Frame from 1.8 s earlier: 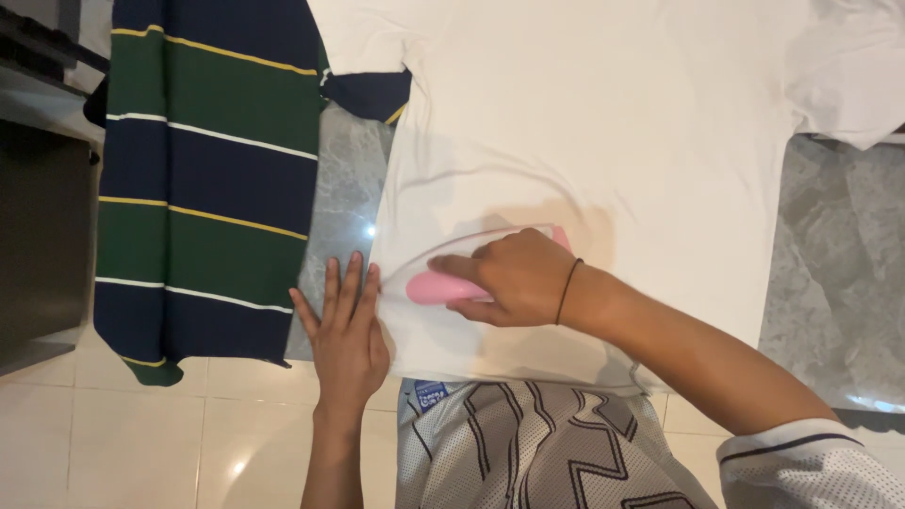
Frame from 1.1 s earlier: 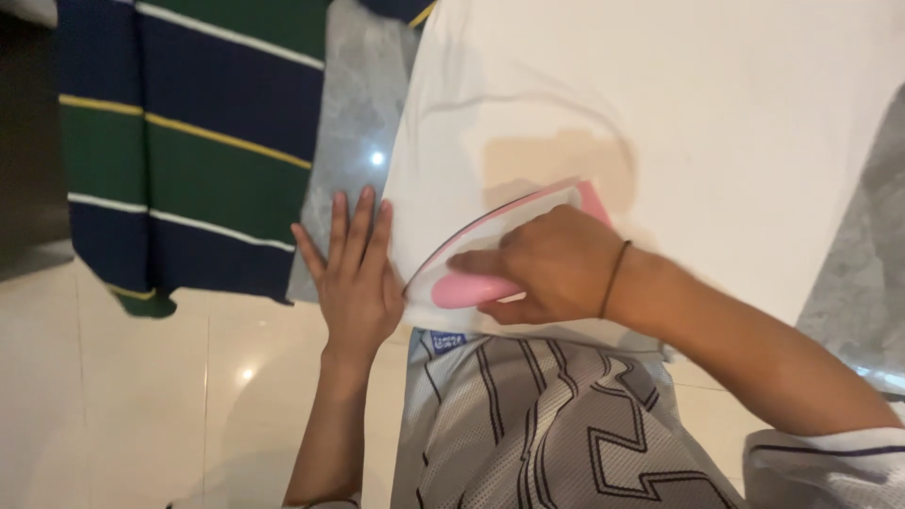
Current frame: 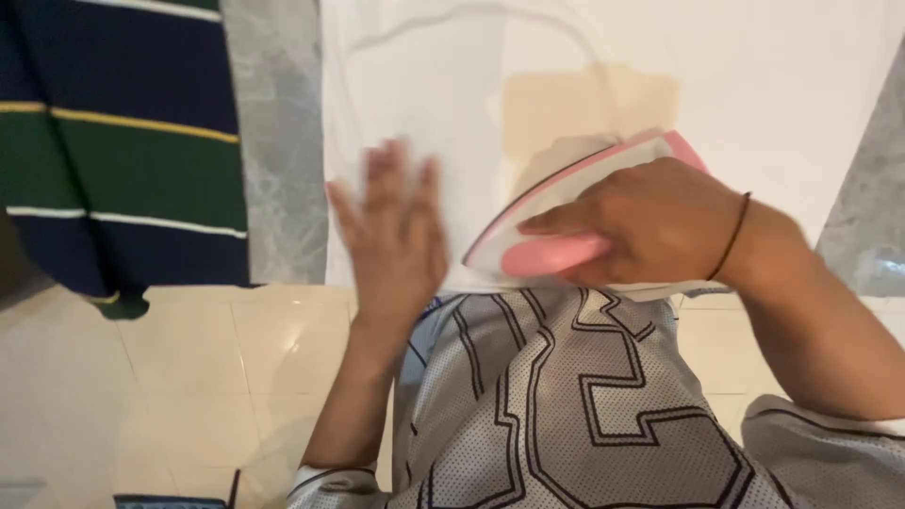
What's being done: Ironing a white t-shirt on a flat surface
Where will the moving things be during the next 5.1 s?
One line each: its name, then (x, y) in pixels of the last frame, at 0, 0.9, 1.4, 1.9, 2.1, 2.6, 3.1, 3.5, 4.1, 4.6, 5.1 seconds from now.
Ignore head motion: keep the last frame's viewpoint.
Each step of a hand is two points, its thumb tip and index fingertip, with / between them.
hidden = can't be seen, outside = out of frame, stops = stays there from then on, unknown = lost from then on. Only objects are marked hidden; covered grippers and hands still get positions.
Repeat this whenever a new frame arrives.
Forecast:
pink and white iron: (594, 223) (710, 159) (736, 179) (756, 162) (794, 182) (829, 191) (864, 189) (823, 222) (727, 219) (672, 80) (506, 129)
left hand: (426, 212)/(427, 162) (534, 166)/(523, 99) (587, 140)/(598, 70) (626, 118)/(648, 47) (635, 122)/(668, 52) (680, 115)/(708, 42) (713, 146)/(744, 75) (698, 202)/(734, 147) (549, 197)/(550, 163) (456, 179)/(411, 117) (385, 154)/(329, 106)
right hand: (563, 280)/(529, 236) (708, 173)/(728, 80) (729, 187)/(765, 94) (746, 172)/(788, 78) (786, 191)/(833, 105) (827, 196)/(881, 114) (859, 192)/outside (813, 242)/(855, 164) (708, 261)/(705, 178) (668, 75)/(677, 7) (478, 163)/(455, 93)

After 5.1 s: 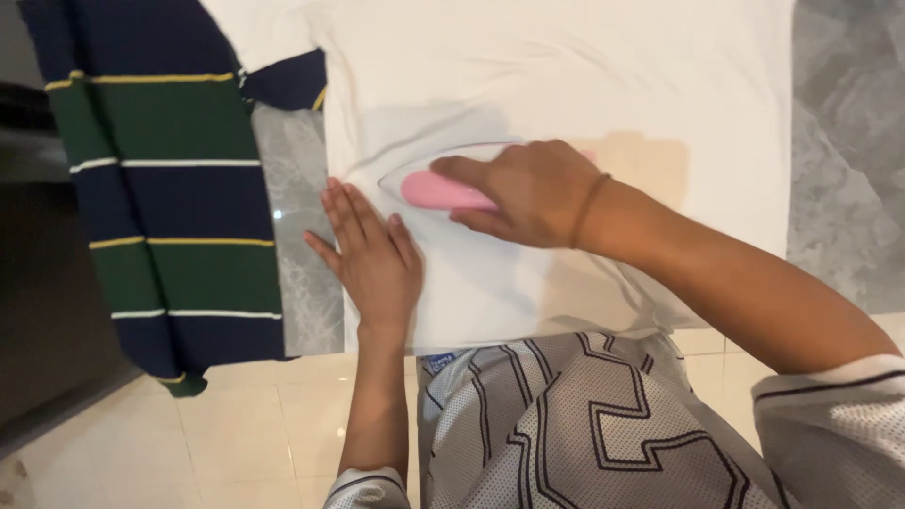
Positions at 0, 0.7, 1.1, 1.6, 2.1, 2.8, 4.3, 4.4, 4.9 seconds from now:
pink and white iron: (484, 187) (440, 152) (438, 145) (424, 150) (417, 176) (424, 224) (444, 178) (459, 155) (504, 136)
left hand: (395, 218)/(349, 186) (393, 222)/(354, 183) (351, 233)/(338, 216) (331, 223)/(327, 235) (343, 275)/(334, 239) (343, 289)/(339, 246) (379, 233)/(355, 194) (377, 229)/(355, 195) (425, 155)/(400, 110)
right hand: (464, 214)/(443, 165) (427, 167)/(410, 126) (428, 160)/(409, 117) (410, 164)/(392, 117) (405, 198)/(388, 155) (417, 261)/(388, 227) (442, 191)/(417, 135) (458, 174)/(440, 110) (502, 140)/(492, 70)

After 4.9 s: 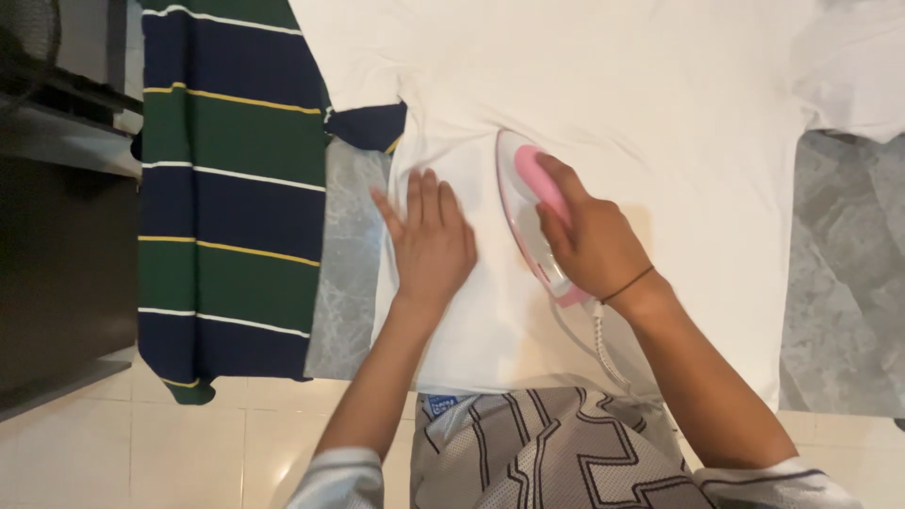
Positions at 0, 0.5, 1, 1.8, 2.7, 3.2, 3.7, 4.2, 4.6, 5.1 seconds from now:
pink and white iron: (544, 212) (576, 214) (605, 218) (682, 221) (764, 230) (778, 220) (768, 201) (698, 148) (736, 138) (727, 116)
left hand: (467, 218)/(452, 178) (510, 191)/(507, 148) (541, 182)/(544, 132) (601, 148)/(604, 107) (703, 107)/(720, 63) (741, 109)/(768, 66) (695, 70)/(732, 13) (610, 47)/outside (612, 46)/outside (604, 42)/outside
right hand: (543, 215)/(540, 159) (578, 213)/(579, 162) (604, 214)/(606, 163) (694, 213)/(695, 164) (774, 215)/(791, 168) (790, 201)/(811, 158) (781, 182)/(789, 129) (703, 132)/(709, 74) (733, 119)/(749, 67) (733, 92)/(749, 43)

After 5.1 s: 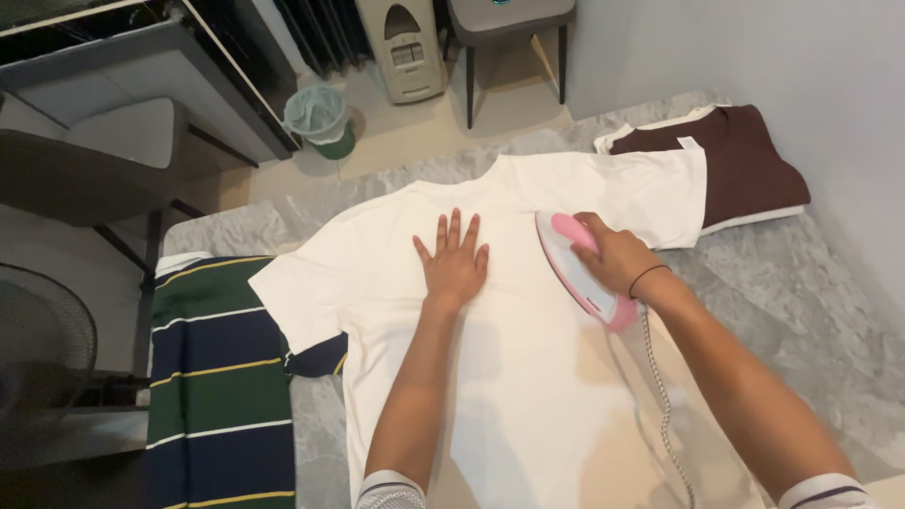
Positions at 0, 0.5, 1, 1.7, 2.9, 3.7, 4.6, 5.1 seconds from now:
pink and white iron: (584, 266) (567, 241) (570, 212) (550, 200) (491, 281) (440, 333) (408, 373) (407, 397)
left hand: (485, 246)/(477, 219) (481, 238)/(468, 210) (503, 212)/(490, 184) (500, 210)/(488, 183) (391, 385)/(369, 355) (401, 406)/(361, 385) (391, 442)/(361, 410) (379, 464)/(354, 432)
right hand: (576, 252)/(573, 221) (555, 224)/(559, 197) (557, 187)/(564, 165) (538, 177)/(542, 153) (484, 277)/(465, 244) (435, 334)/(412, 307) (401, 379)/(377, 354) (406, 406)/(375, 385)

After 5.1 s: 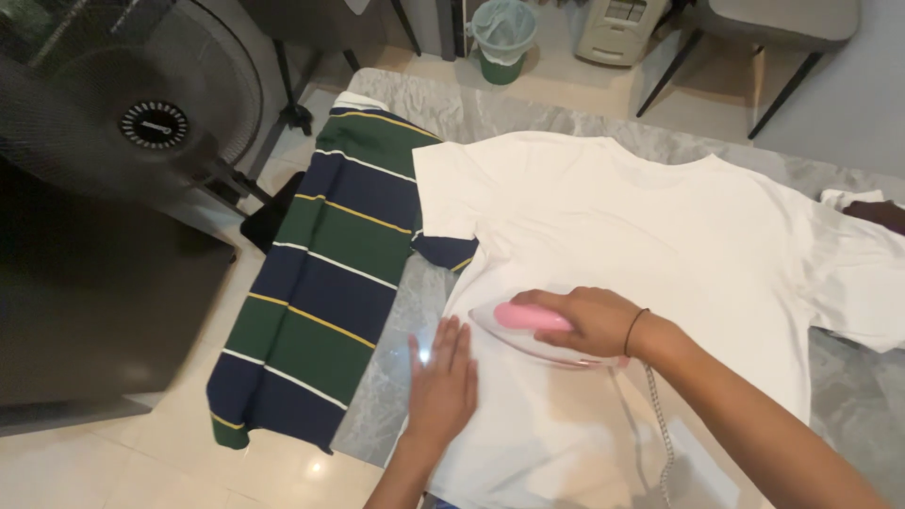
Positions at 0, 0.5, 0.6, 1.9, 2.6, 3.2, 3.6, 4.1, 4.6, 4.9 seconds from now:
pink and white iron: (546, 329) (538, 345) (540, 337) (535, 397) (571, 401) (601, 342) (621, 324) (656, 295) (659, 242) (653, 236)
left hand: (478, 366)/(469, 329) (447, 389)/(445, 350) (449, 390)/(447, 351) (453, 385)/(471, 353) (445, 394)/(464, 356) (511, 387)/(505, 349) (545, 371)/(533, 329) (578, 320)/(567, 281) (587, 253)/(581, 220) (568, 191)/(563, 161)
right hand: (544, 337)/(518, 302) (537, 359)/(515, 325) (538, 350)/(519, 317) (512, 426)/(495, 394) (555, 434)/(533, 402) (591, 353)/(571, 311) (618, 324)/(606, 285) (653, 288)/(648, 248) (658, 229)/(655, 194) (652, 218)/(647, 184)

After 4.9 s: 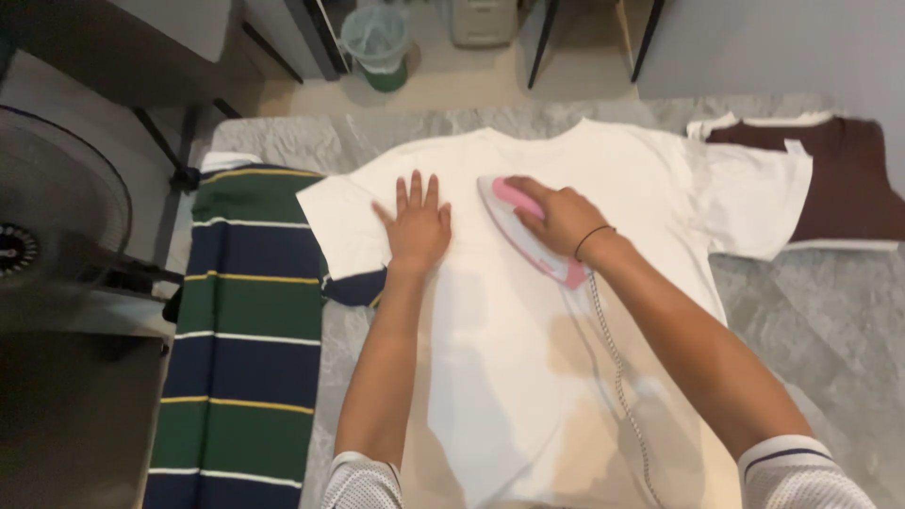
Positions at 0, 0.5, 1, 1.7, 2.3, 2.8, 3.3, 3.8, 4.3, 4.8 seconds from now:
pink and white iron: (530, 228) (496, 212) (491, 193) (412, 213) (393, 207) (408, 199) (379, 225) (373, 224) (372, 225) (374, 211)
left hand: (447, 206)/(435, 178) (443, 208)/(425, 182) (395, 215)/(382, 188) (334, 278)/(322, 289) (331, 290)/(320, 270) (333, 286)/(320, 269) (331, 288)/(310, 269) (332, 289)/(303, 265) (335, 291)/(313, 255) (335, 272)/(325, 249)
right hand: (522, 212)/(510, 181) (484, 194)/(472, 165) (470, 177)/(459, 147) (394, 210)/(376, 186) (374, 205)/(357, 181) (391, 195)/(373, 174) (364, 227)/(337, 206) (357, 231)/(332, 208) (359, 231)/(332, 210) (353, 211)/(337, 184)

